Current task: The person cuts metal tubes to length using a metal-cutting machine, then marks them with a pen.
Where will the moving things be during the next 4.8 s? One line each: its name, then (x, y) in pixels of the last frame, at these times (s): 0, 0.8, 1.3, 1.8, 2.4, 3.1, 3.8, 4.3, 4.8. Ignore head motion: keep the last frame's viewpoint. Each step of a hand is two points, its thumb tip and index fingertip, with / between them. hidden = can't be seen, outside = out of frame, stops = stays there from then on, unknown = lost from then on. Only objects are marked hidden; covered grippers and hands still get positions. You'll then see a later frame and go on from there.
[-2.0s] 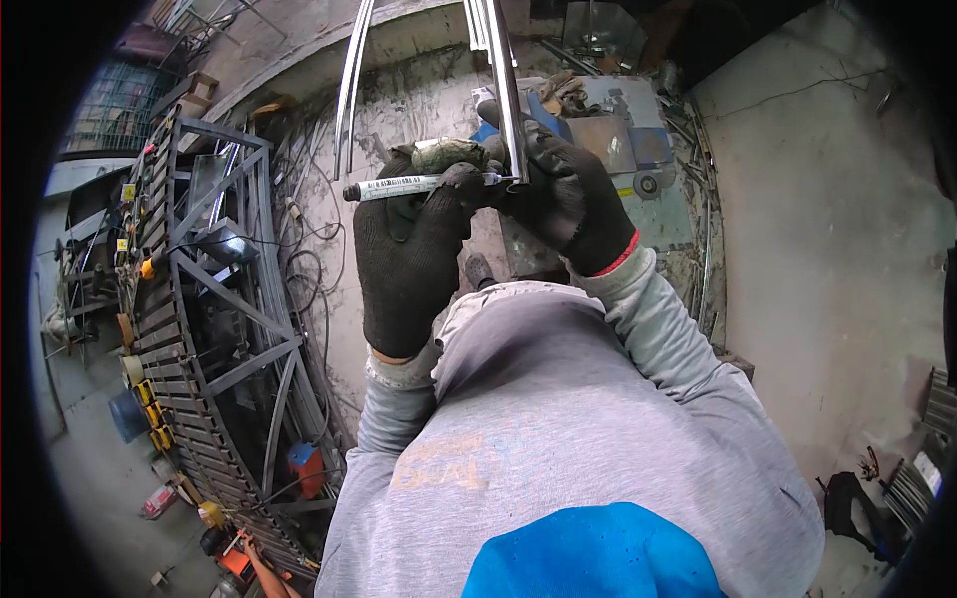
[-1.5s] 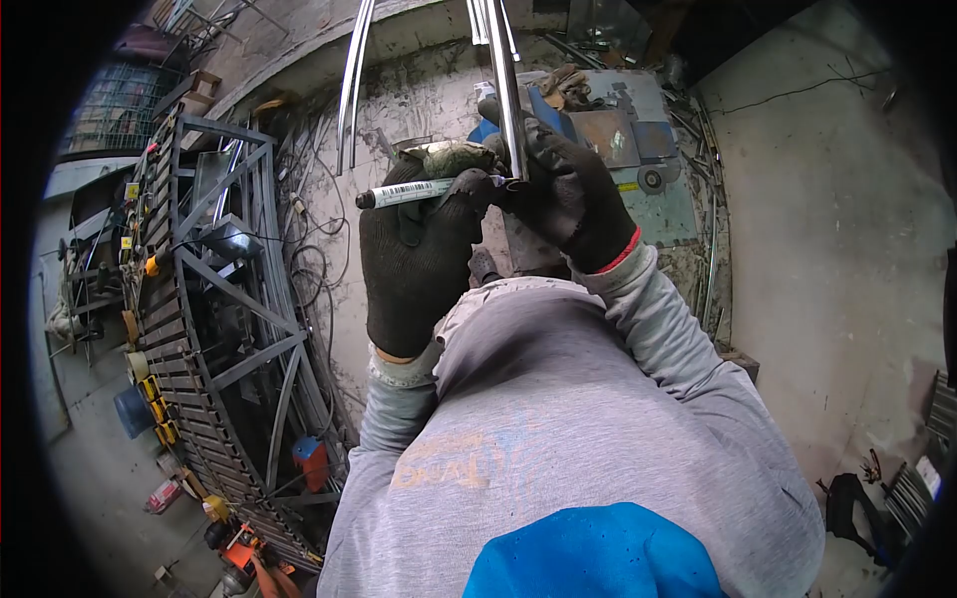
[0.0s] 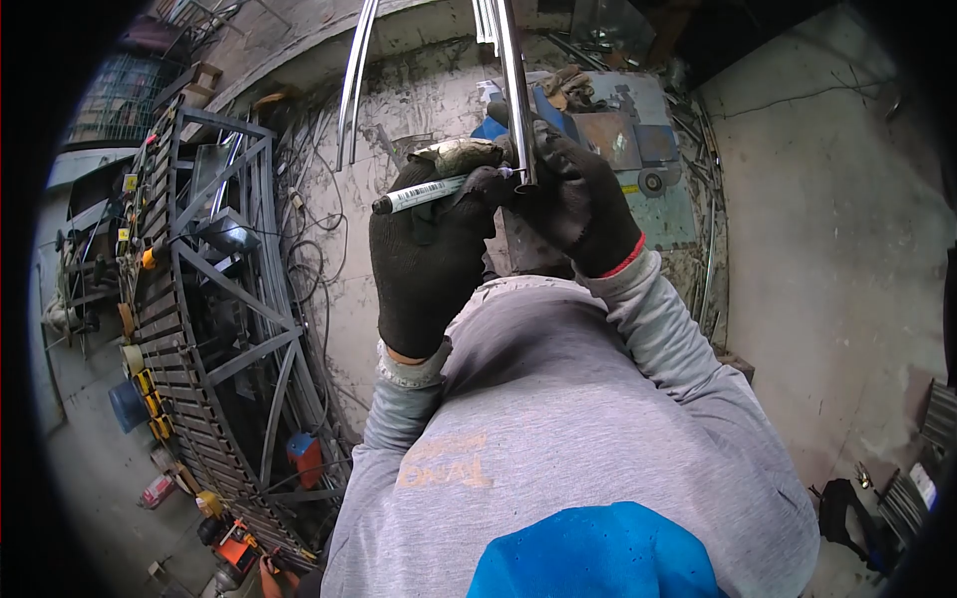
white marker pen: (440, 188) (407, 187) (390, 230) (394, 241) (428, 265) (542, 205) (571, 226) (572, 226) (616, 176)
long steel tube: (514, 87) (518, 88) (523, 111) (517, 86) (517, 86) (517, 86) (517, 86) (517, 86) (518, 98)
left hand: (490, 177)/(492, 166) (439, 181)/(448, 167) (401, 226)/(419, 211) (403, 224)/(422, 216) (444, 251)/(455, 245) (581, 206)/(580, 196) (606, 222)/(607, 222) (584, 219)/(597, 228) (574, 235)/(561, 222)
right hand: (509, 174)/(497, 122) (540, 146)/(503, 129) (540, 200)/(528, 206) (566, 194)/(565, 195) (595, 146)/(596, 137) (630, 220)/(619, 208) (645, 241)/(641, 224) (638, 240)/(638, 224) (634, 199)/(632, 195)

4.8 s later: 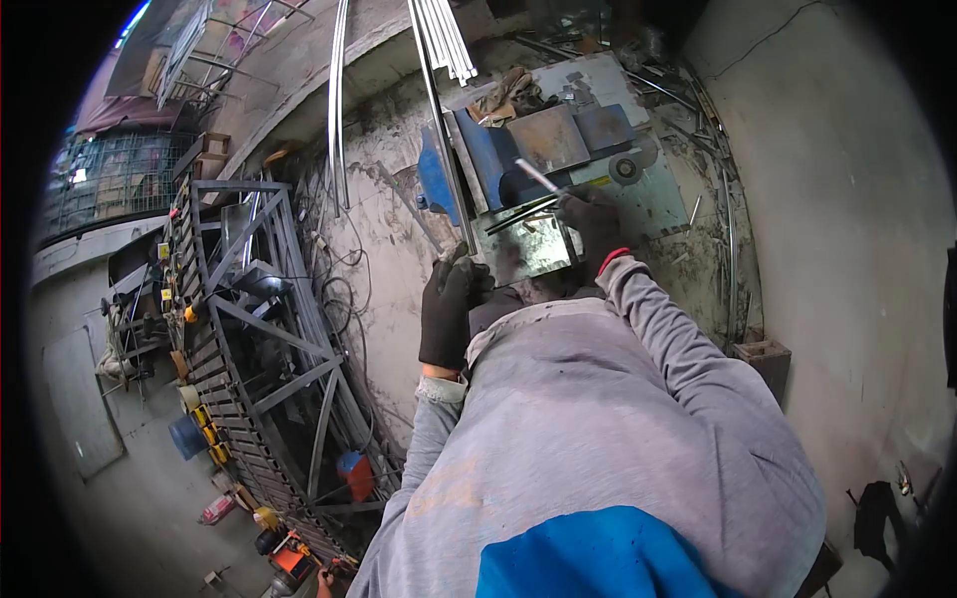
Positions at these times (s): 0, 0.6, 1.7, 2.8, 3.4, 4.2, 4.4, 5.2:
white marker pen: (541, 179) (525, 147) (517, 156) hidden hidden hidden hidden hidden
long steel tube: (440, 127) (440, 131) (438, 95) (461, 66) (467, 85) (471, 88) (478, 94) (473, 99)
vise handle bar: (422, 203) (422, 203) (422, 203) (422, 203) (422, 203) (422, 203) (416, 201) (359, 132)
left hand: (462, 262)/(467, 247) (443, 301)/(458, 298) (480, 245)/(474, 261) (409, 168)/(411, 172) (435, 157)/(414, 161) (434, 155)/(415, 161) (382, 183)/(397, 180) (287, 201)/(302, 166)
right hand: (564, 199)/(563, 195) (539, 166)/(541, 164) (570, 187)/(566, 175) (437, 131)/(426, 127) (420, 91)/(426, 100) (430, 101)/(432, 104) stops

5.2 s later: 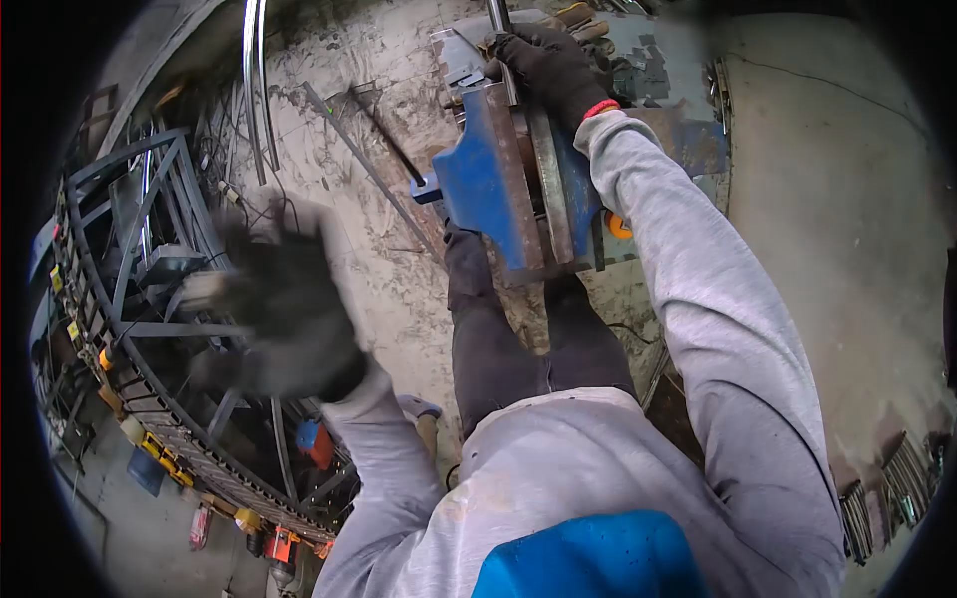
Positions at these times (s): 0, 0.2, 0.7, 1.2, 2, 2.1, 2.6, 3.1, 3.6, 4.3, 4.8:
long steel tube: (501, 27) (497, 15) (497, 9) (493, 2) (496, 13) (495, 14) (493, 7) (495, 13) stops
vise handle bar: (387, 136) (387, 136) (420, 186) (417, 188) (439, 240) (436, 261) (440, 240) (437, 230) (425, 219) (423, 200) (415, 149)
left hand: (238, 343)/(255, 275) (290, 176)/(278, 132) (454, 155)/(435, 141) (461, 151)/(436, 141) (427, 233)/(444, 231) (420, 251)/(446, 244) (467, 277)/(471, 267) (472, 252)/(474, 244) (468, 244)/(465, 241) (445, 175)/(453, 172) (395, 97)/(411, 100)

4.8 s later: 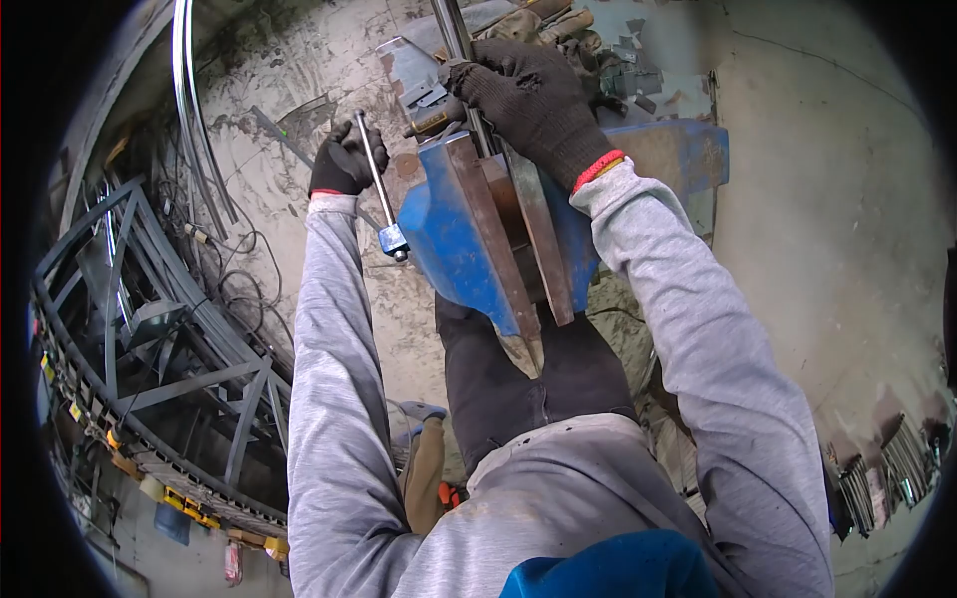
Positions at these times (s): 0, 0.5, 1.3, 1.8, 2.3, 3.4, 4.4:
long steel tube: (455, 34) (453, 36) (442, 29) (439, 25) (434, 15) (448, 44) hidden
vise handle bar: (378, 182) (349, 193) (400, 368) (421, 369) (415, 323) (420, 308) (420, 297)
left hand: (347, 126)/(365, 126) (268, 140)/(322, 128) (399, 365)/(390, 320) (425, 389)/(404, 335) (443, 355)/(434, 347) (447, 333)/(449, 334) (450, 308)/(444, 311)
right hand: (450, 74)/(460, 77) (452, 73)/(451, 76) (483, 44)/(481, 54) (494, 36)/(490, 52) (487, 35)/(485, 51) (487, 41)/(488, 57) (491, 34)/(471, 24)

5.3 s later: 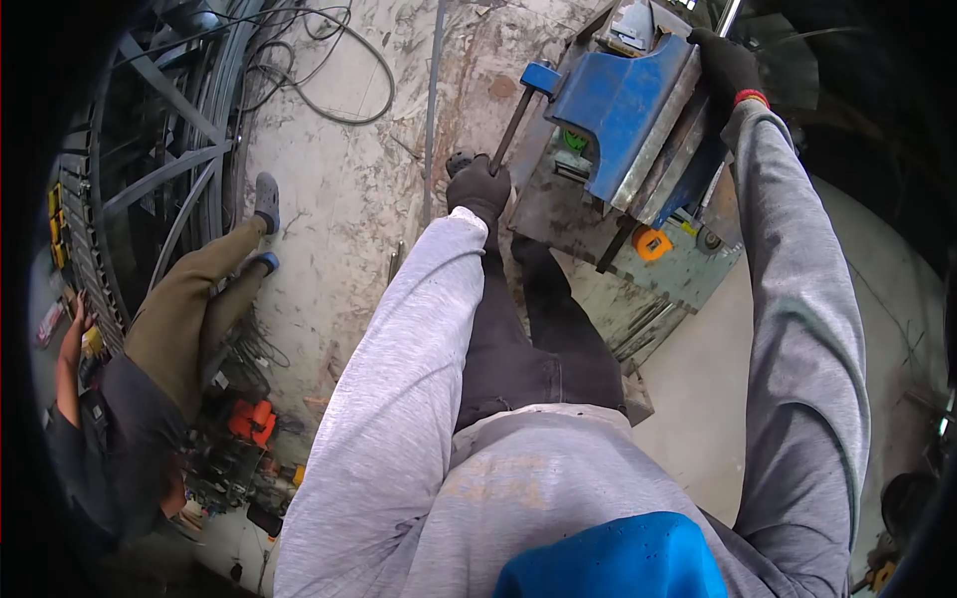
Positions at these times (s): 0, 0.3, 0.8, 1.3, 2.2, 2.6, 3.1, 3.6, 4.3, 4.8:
long steel tube: (728, 18) hidden hidden hidden (715, 39) (717, 47) (725, 19) (754, 1) (762, 6) (762, 6)
vise handle bar: (511, 127) (512, 127) (515, 120) (532, 82) (573, 4) stops
short steel pipe: (571, 170) (571, 170) (571, 170) (571, 170) hidden hidden hidden (533, 217) (580, 284) (643, 309)

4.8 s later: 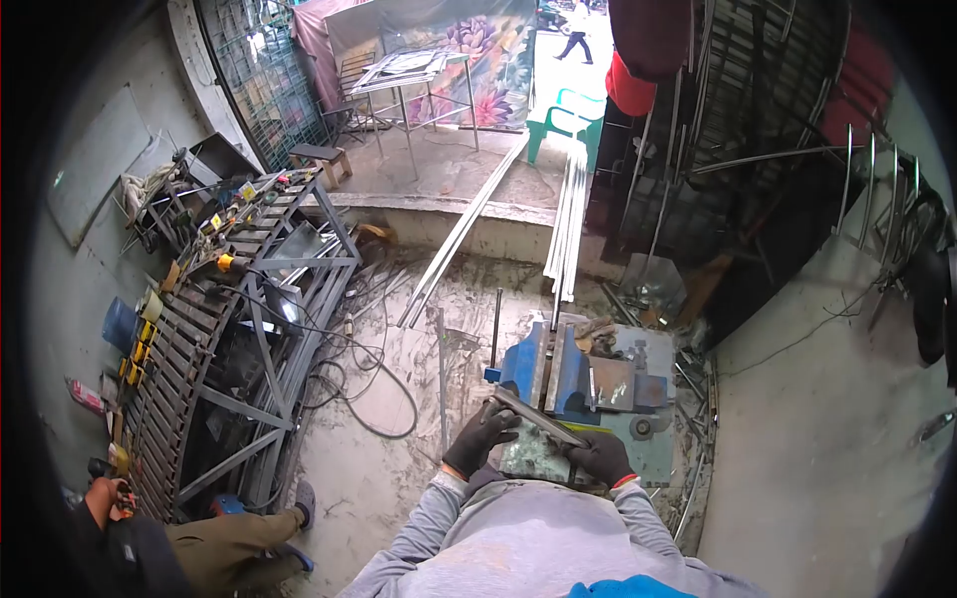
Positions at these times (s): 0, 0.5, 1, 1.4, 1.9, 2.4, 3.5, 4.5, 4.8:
short steel pipe: (538, 419) (509, 434) (502, 453) (504, 454) (501, 453) (462, 441) (494, 238) (501, 264) (504, 258)
left hand: (506, 415)/(510, 400) (489, 423)/(504, 423) (479, 441)/(496, 438) (482, 441)/(501, 439) (477, 440)/(496, 438) (459, 434)/(468, 423) (495, 188)/(497, 194) (512, 221)/(515, 231) (516, 204)/(524, 216)
right hand: (565, 452)/(572, 445) (667, 405)/(639, 375) (717, 408)/(676, 367) (718, 410)/(679, 373) (684, 403)/(673, 422) (662, 390)/(654, 407) (550, 315)/(562, 323) stops

